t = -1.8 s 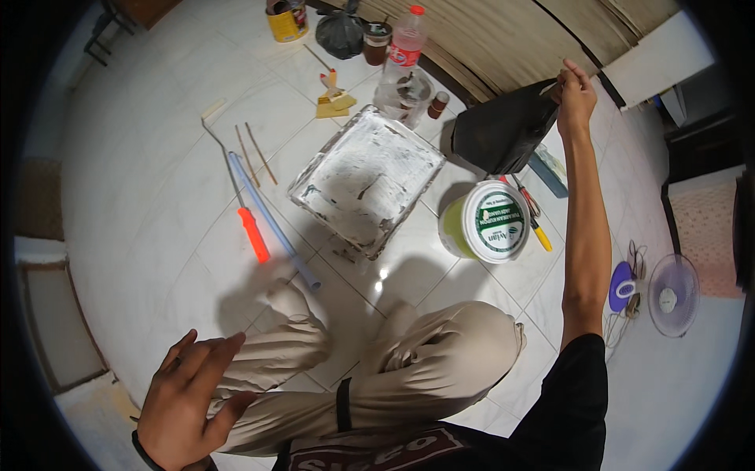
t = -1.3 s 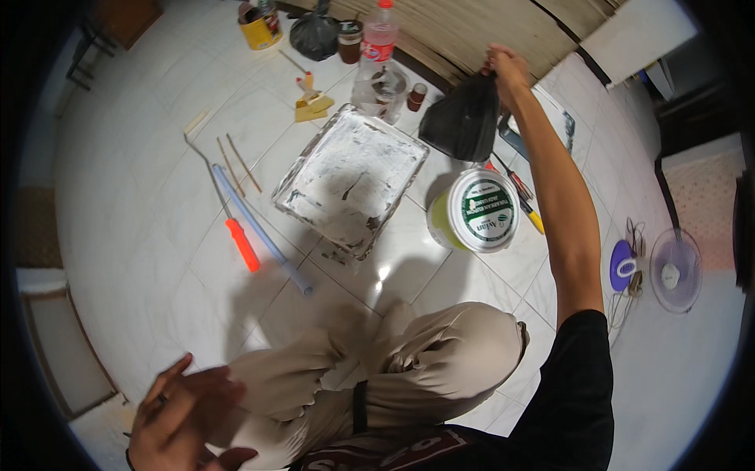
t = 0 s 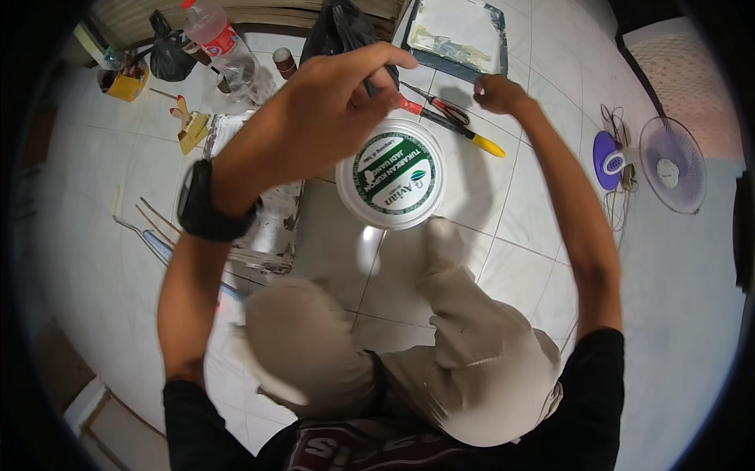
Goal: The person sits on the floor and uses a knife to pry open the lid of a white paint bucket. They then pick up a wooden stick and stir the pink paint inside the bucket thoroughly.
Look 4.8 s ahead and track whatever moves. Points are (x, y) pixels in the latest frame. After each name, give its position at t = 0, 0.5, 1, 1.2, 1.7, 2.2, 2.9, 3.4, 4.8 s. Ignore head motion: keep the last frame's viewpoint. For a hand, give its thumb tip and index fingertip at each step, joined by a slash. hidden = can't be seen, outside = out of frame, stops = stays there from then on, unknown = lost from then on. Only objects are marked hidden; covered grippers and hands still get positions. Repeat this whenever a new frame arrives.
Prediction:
white paint bucket: (389, 177) (389, 177) (388, 191) (389, 195) (389, 197) (386, 200) (379, 197) (376, 191) (381, 185)
thin knife-like tool with red and black handle: (439, 105) (434, 95) (429, 114) (426, 113) (420, 118) (434, 118) (469, 170) (459, 142) (464, 171)
left hand: (382, 102)/(415, 66) (344, 148)/(355, 114) (378, 150)/(378, 128) (380, 149)/(378, 131) (379, 150)/(378, 129) (377, 149)/(377, 132) (375, 137)/(370, 134) (352, 139)/(348, 139) (396, 129)/(385, 127)
right hand: (477, 97)/(481, 94) (440, 107)/(440, 99) (444, 124)/(435, 116) (434, 123)/(428, 118) (422, 128)/(433, 125) (429, 131)/(442, 126) (460, 176)/(478, 180) (451, 146)/(467, 149) (462, 174)/(472, 179)

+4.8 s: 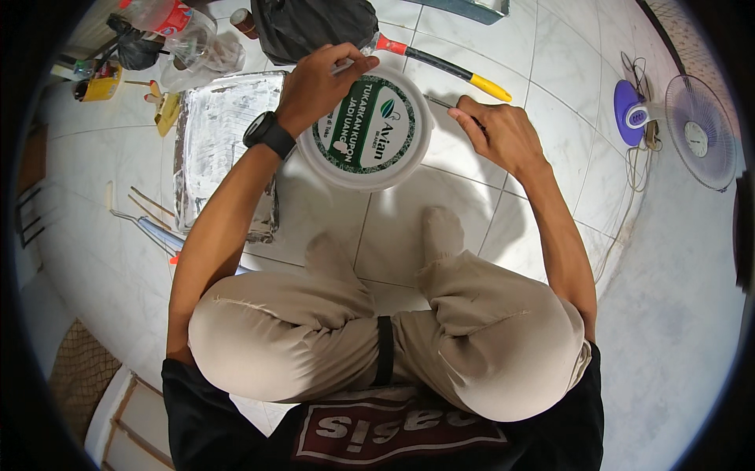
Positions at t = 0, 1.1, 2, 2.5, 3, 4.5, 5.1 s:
white bucket lid with green label: (365, 127) (364, 135) (369, 128) (382, 132) (383, 129) (372, 124) (380, 123)
thin knife-like tool with red and black handle: (454, 110) (447, 179) (470, 124) (469, 121) (462, 157) (454, 140) (460, 104)
left hand: (371, 65)/(359, 64) (322, 85)/(319, 98) (315, 117)/(307, 111) (397, 180)/(440, 98) (392, 186)/(445, 99) (413, 166)/(386, 62) (394, 183)/(369, 72)
right hand: (455, 114)/(470, 120) (448, 190)/(459, 192) (466, 127)/(474, 128) (465, 125)/(474, 125) (465, 164)/(474, 171) (458, 143)/(466, 151) (460, 108)/(472, 111)

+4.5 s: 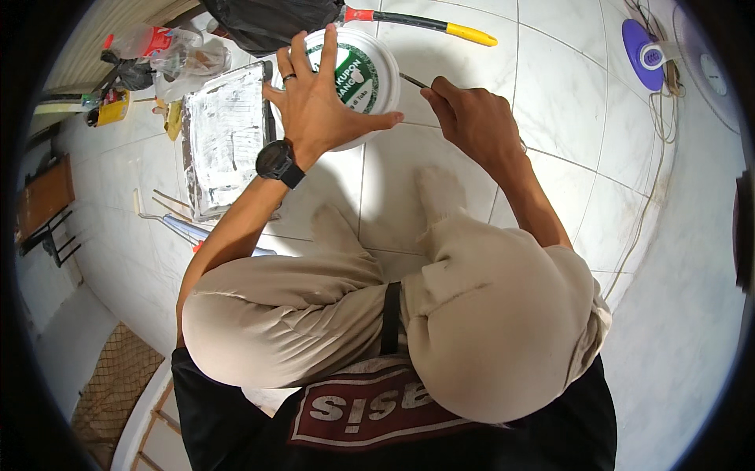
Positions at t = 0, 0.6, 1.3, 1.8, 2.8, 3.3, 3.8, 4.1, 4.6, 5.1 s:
white bucket lid with green label: (336, 88) (343, 86) (344, 86) (341, 85) (346, 85) (350, 79) (269, 66) (263, 67) (238, 63) (265, 61)
thin knife-like tool with red and black handle: (426, 88) (426, 53) (429, 112) (429, 103) (423, 129) (441, 131) (426, 95) (430, 95) (425, 47) (377, 17)
left hand: (390, 122)/(335, 28) (373, 142)/(320, 42) (373, 136)/(318, 40) (369, 137)/(316, 41) (369, 137)/(321, 41) (356, 143)/(329, 39) (243, 92)/(272, 63) (229, 98)/(254, 61) (141, 91)/(228, 28) (162, 77)/(265, 18)
right hand: (428, 90)/(444, 98) (425, 54)/(442, 56) (431, 117)/(447, 122) (432, 106)/(446, 106) (421, 131)/(434, 138) (435, 129)/(446, 135) (422, 98)/(431, 115) (428, 97)/(435, 115) (383, 30)/(380, 37) outside/(356, 23)

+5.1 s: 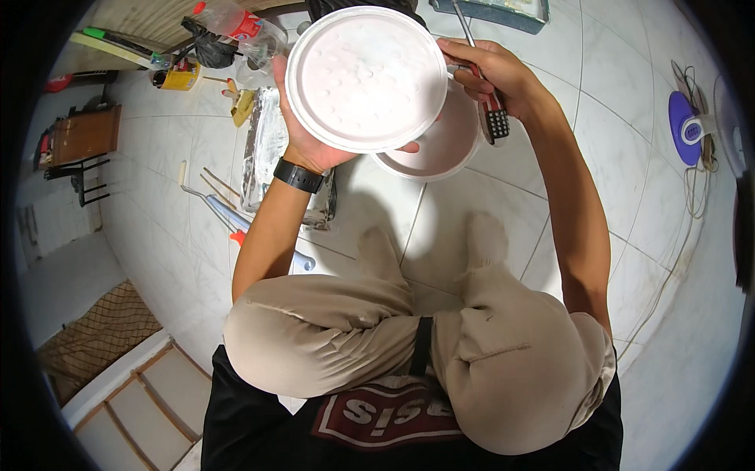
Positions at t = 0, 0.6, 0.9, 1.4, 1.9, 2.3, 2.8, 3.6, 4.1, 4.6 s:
white bucket lid with green label: (366, 80) (413, 56) (527, 68) (515, 132) (513, 148) stops
thin knife-like tool with red and black handle: (481, 73) (534, 67) (605, 125) (567, 174) (537, 63) (488, 47) (486, 47) stops
thin wooden stick: (223, 184) (223, 184) (223, 184) (223, 184) (223, 184) (223, 184) (232, 181) (194, 193) (209, 184) (200, 196)
left hand: (266, 61)/(373, 40) (301, 37)/(384, 43) (233, 71)/(289, 56) (347, 215)/(362, 228) (370, 213)/(377, 219) (286, 185)/(291, 180) (242, 181)/(234, 192) (208, 196)/(211, 184) (233, 206)/(244, 197) (217, 212)/(223, 205)
right hand: (443, 40)/(453, 69) (503, 30)/(499, 51) (597, 87)/(580, 95) (560, 143)/(552, 151) (547, 74)/(539, 59) (507, 50)/(484, 37) (516, 37)/(503, 16) (229, 199)/(239, 189) (250, 195)/(252, 191) (227, 200)/(227, 195)

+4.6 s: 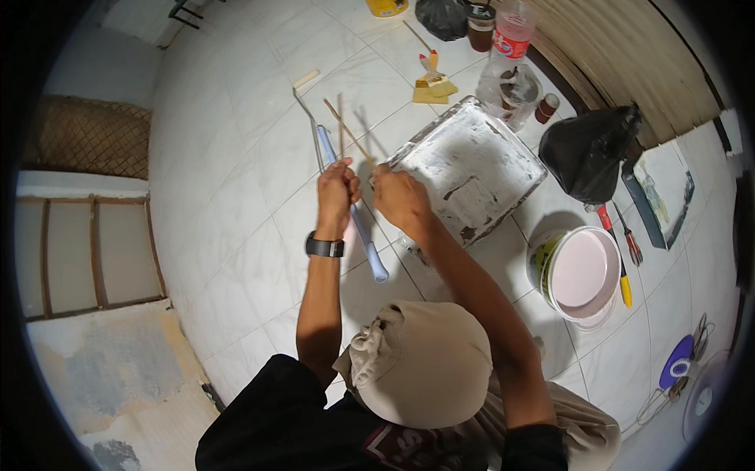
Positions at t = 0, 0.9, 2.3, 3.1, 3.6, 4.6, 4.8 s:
thin wooden stick: (342, 144) (406, 103) (327, 149) (294, 146) (309, 129) (294, 153) (303, 142)
thin wooden stick: (354, 140) hidden (385, 108) (386, 98) (402, 97) (318, 143) (389, 108)
left hand: (339, 162)/(349, 162) (407, 150)/(420, 139) (349, 136)/(348, 128) (314, 121)/(317, 120) (329, 133)/(340, 138) (300, 180)/(315, 182) (319, 170)/(341, 166)
right hand: (377, 171)/(378, 165) (512, 121)/(517, 116) (414, 191)/(412, 181) (393, 169)/(394, 163) (416, 168)/(400, 167) (367, 180)/(365, 182) (401, 163)/(393, 164)

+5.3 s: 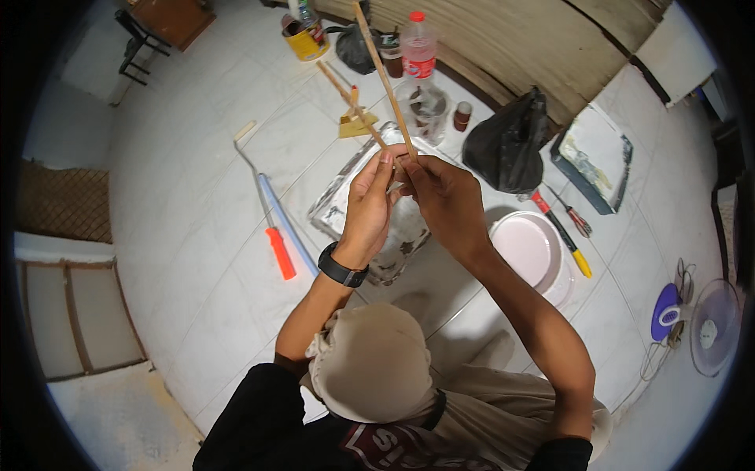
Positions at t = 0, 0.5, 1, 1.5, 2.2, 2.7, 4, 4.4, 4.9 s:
thin wooden stick: (360, 114) (473, 90) (506, 150) (572, 179) (635, 241) (553, 264) (541, 240) (536, 282) (552, 266)
thin wooden stick: (387, 85) (480, 86) (513, 145) (582, 178) (638, 240) (555, 262) (543, 238) (538, 281) (554, 264)
left hand: (387, 153)/(412, 148) (491, 136)/(509, 130) (532, 177)/(533, 168) (570, 169)/(582, 161) (529, 231)/(543, 226) (434, 295)/(440, 289) (443, 310)/(442, 306) stops
right hand: (412, 166)/(405, 165) (512, 193)/(496, 186) (548, 243)/(530, 238) (634, 224)/(623, 202) (681, 270)/(672, 247) (567, 278)/(573, 265) (546, 246)/(546, 242) (543, 290)/(547, 285) (559, 293)/(565, 287)

